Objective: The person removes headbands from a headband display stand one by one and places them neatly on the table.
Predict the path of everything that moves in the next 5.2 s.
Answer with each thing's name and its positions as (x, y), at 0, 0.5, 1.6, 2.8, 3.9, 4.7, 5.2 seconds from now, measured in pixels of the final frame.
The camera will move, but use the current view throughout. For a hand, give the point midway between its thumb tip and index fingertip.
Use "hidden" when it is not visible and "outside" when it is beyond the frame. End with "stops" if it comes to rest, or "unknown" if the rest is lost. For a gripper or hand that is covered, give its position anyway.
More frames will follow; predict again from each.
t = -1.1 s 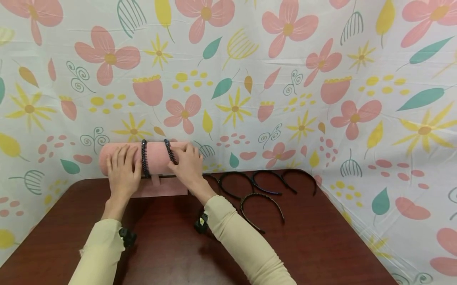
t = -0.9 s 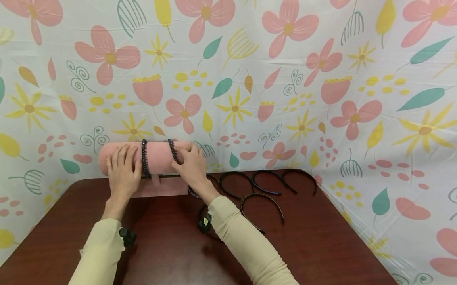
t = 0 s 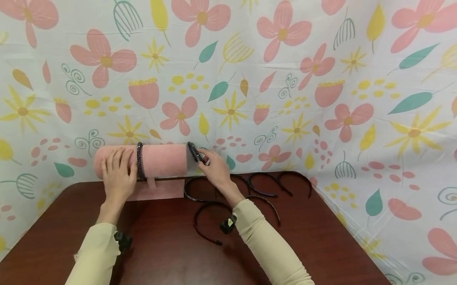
dark blue toothed headband: (196, 154) (215, 157) (250, 171) (279, 197) (293, 207) (290, 213) (292, 213)
right hand: (205, 156) (222, 161) (252, 179) (279, 202) (285, 209) (281, 203) (268, 191)

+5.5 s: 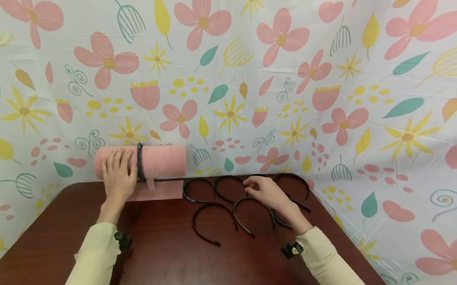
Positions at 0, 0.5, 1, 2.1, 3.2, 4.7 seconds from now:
black toothed headband: (140, 162) (140, 162) (140, 162) (144, 159) (143, 152) (166, 147)
right hand: (251, 188) (225, 181) (198, 174) (152, 166) (148, 161) (180, 155)

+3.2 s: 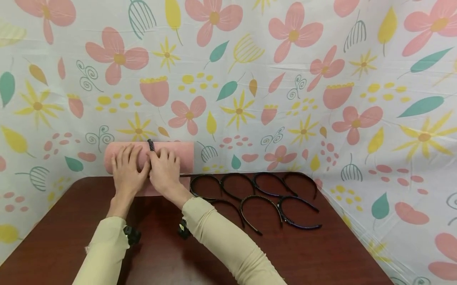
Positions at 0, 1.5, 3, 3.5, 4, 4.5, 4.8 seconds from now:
black toothed headband: (151, 148) (174, 144) (197, 150) (209, 148) (235, 149) (269, 158) (282, 159)
right hand: (157, 157) (188, 153) (217, 152) (229, 151) (251, 150) (275, 157) (286, 161)

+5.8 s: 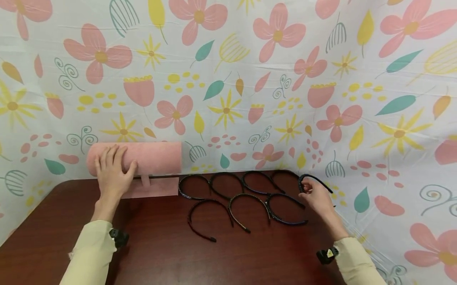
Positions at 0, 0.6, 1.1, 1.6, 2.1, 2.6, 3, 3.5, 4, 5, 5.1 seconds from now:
dark blue toothed headband: (286, 209) (286, 209) (284, 214) (281, 210) (276, 213) (276, 213) (276, 213) (273, 211) (273, 213) (270, 212) (270, 212)
black toothed headband: (314, 188) (313, 197) (318, 203) (318, 203) (312, 205) (312, 205) (311, 204) (308, 203) stops
black and gold headband: (249, 211) (249, 211) (246, 213) (245, 213) (239, 214) (239, 214) (239, 214) (235, 215) stops
black and dark red headband: (210, 219) (210, 219) (207, 219) (206, 219) (199, 218) (198, 218) (198, 218) (195, 217) stops
right hand: (307, 188) (305, 196) (306, 202) (305, 202) (299, 201) (302, 200) (301, 201) (298, 199) (295, 206) (297, 201) (296, 200)

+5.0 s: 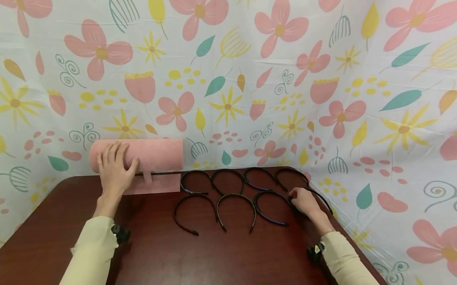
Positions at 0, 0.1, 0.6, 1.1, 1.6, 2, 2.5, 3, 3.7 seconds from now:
black toothed headband: (309, 203) (309, 203) (307, 202) (307, 202) (307, 205) (303, 205) (303, 204) (302, 204) (301, 209)
right hand: (299, 198) (298, 197) (297, 191) (299, 199) (299, 202) (306, 193) (310, 188) (312, 189) (314, 195)

